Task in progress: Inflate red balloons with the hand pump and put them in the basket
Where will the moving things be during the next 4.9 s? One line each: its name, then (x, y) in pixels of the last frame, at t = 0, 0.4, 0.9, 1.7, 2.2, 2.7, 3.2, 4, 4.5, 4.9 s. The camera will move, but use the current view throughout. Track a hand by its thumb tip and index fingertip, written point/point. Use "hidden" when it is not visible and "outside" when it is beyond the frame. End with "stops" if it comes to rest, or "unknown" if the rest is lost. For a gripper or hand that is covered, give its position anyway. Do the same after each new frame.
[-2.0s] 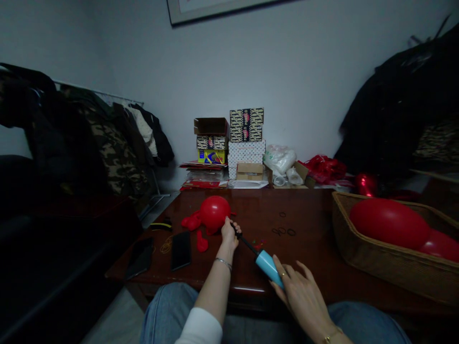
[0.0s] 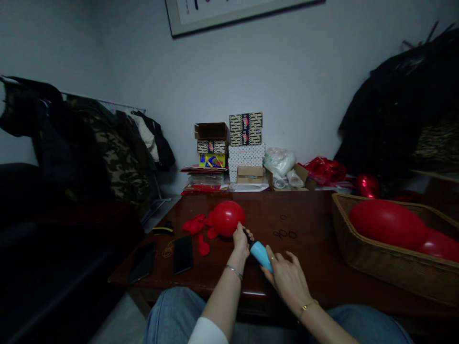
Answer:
red balloon: (228, 218) (223, 218) (221, 215) (223, 216) (216, 215) (225, 217) (220, 212) (227, 214) stops
light blue hand pump: (261, 254) (266, 266) (274, 275) (262, 257) (275, 272) (258, 252) (273, 270) (260, 252) (277, 271) (275, 270)
left hand: (239, 221)/(243, 229) (235, 220)/(238, 227) (232, 219)/(236, 226) (234, 217)/(238, 225) (229, 218)/(233, 223) (236, 221)/(240, 227) (232, 216)/(236, 222) (239, 218)/(243, 225) stops
right hand: (267, 265)/(267, 248) (273, 278)/(272, 258) (284, 292)/(282, 269) (270, 270)/(268, 251) (286, 289)/(282, 266) (263, 262)/(262, 245) (283, 288)/(280, 264) (266, 261)/(265, 245) (288, 291)/(286, 265) (285, 286)/(282, 264)

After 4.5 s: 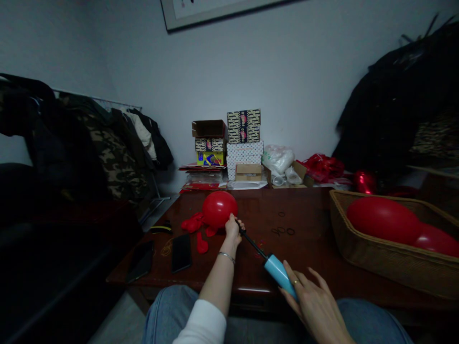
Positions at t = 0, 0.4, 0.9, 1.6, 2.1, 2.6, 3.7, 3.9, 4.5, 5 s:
light blue hand pump: (275, 268) (272, 266) (260, 253) (277, 270) (263, 255) (269, 264) (266, 258) (273, 265) (266, 254) (267, 259)
left hand: (232, 212)/(236, 219) (234, 215)/(237, 221) (236, 216)/(241, 223) (234, 215)/(239, 223) (235, 216)/(241, 225) (231, 215)/(236, 224) (236, 216)/(242, 224) (236, 215)/(241, 224) (241, 217)/(246, 226) (236, 213)/(240, 221)
right hand: (285, 286)/(283, 262) (282, 282)/(280, 260) (265, 263)/(265, 246) (287, 290)/(285, 265) (270, 266)/(268, 249) (278, 280)/(276, 258) (273, 270)/(272, 251) (283, 281)/(280, 258) (272, 263)/(270, 246) (275, 272)/(275, 253)

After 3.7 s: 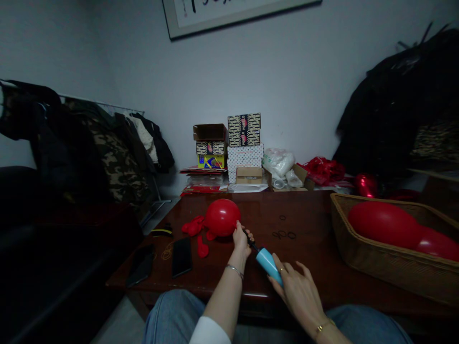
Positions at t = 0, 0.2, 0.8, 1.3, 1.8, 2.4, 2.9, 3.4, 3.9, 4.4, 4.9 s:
light blue hand pump: (268, 263) (275, 269) (267, 259) (269, 264) (270, 261) (271, 268) (280, 276) (262, 256) (276, 274) (267, 262) (266, 262)
right hand: (275, 274)/(274, 255) (285, 286)/(282, 263) (274, 268)/(272, 250) (277, 277)/(277, 257) (277, 272)/(276, 253) (280, 283)/(279, 262) (290, 294)/(286, 270) (268, 266)/(267, 250) (287, 292)/(284, 268) (275, 273)/(273, 255) (275, 276)/(272, 256)

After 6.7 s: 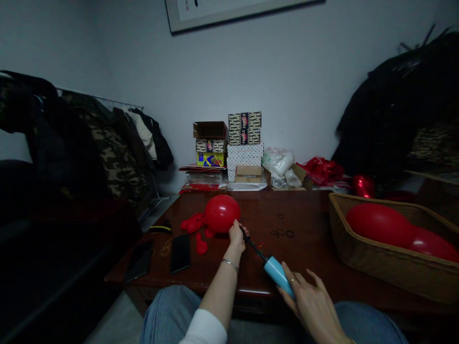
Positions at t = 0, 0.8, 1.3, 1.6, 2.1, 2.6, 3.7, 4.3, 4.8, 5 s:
red balloon: (222, 214) (221, 214) (219, 213) (219, 216) (226, 215) (228, 216) (233, 218) (233, 218) (243, 222) (250, 224)
light blue hand pump: (275, 269) (265, 262) (275, 275) (262, 258) (262, 257) (273, 265) (307, 238) (304, 250) stops
left hand: (237, 219)/(240, 225) (238, 219)/(241, 225) (233, 216)/(237, 224) (237, 220)/(241, 228) (242, 224)/(244, 230) (245, 225)/(246, 230) (242, 237)/(243, 244) (240, 238)/(242, 246) (244, 235)/(241, 247) (239, 237)/(232, 244)
right hand: (284, 285)/(282, 263) (275, 277)/(273, 256) (287, 293)/(283, 269) (271, 269)/(269, 252) (269, 268)/(268, 252) (277, 277)/(276, 259) (308, 249)/(314, 240) (287, 243)/(291, 225) (242, 246)/(240, 218) (242, 243)/(241, 218)

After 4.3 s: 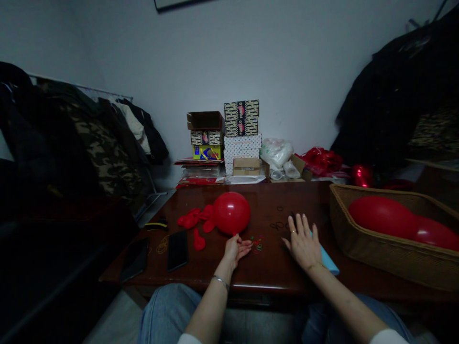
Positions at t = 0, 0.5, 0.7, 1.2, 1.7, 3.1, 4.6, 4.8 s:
red balloon: (231, 213) (241, 217) (248, 220) (238, 236) (240, 238) (234, 245) (231, 251) (231, 248)
left hand: (239, 234)/(241, 241) (242, 231)/(239, 243) (237, 234)/(230, 241) (233, 236)/(239, 225) (228, 241)/(239, 228) (229, 243)/(229, 236) (228, 243)/(230, 240) (228, 240)/(232, 231)
right hand: (287, 237)/(291, 219) (240, 242)/(238, 213) (240, 239)/(238, 214) (238, 248)/(241, 215) (235, 246)/(237, 219) (233, 255)/(233, 224) (230, 256)/(238, 216) (236, 253)/(241, 217)

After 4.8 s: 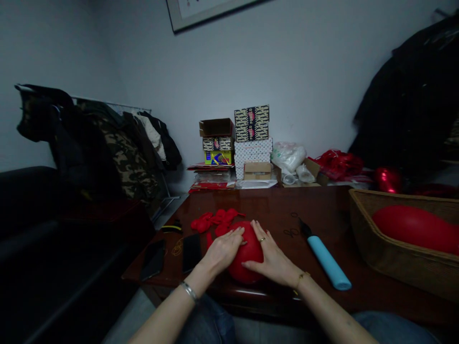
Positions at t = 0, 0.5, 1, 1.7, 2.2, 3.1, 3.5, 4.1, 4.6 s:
left hand: (242, 245)/(246, 236) (235, 240)/(240, 231) (232, 242)/(236, 233) (234, 241)/(236, 233) (237, 239)/(239, 232) (241, 239)/(243, 234) (241, 240)/(246, 234) stops
right hand: (250, 258)/(254, 222) (286, 245)/(284, 239) (277, 241)/(275, 238) (278, 239)/(274, 241) (255, 225)/(250, 225) (249, 238)/(243, 234) (253, 239)/(246, 235) (251, 244)/(250, 249) (253, 237)/(248, 229)

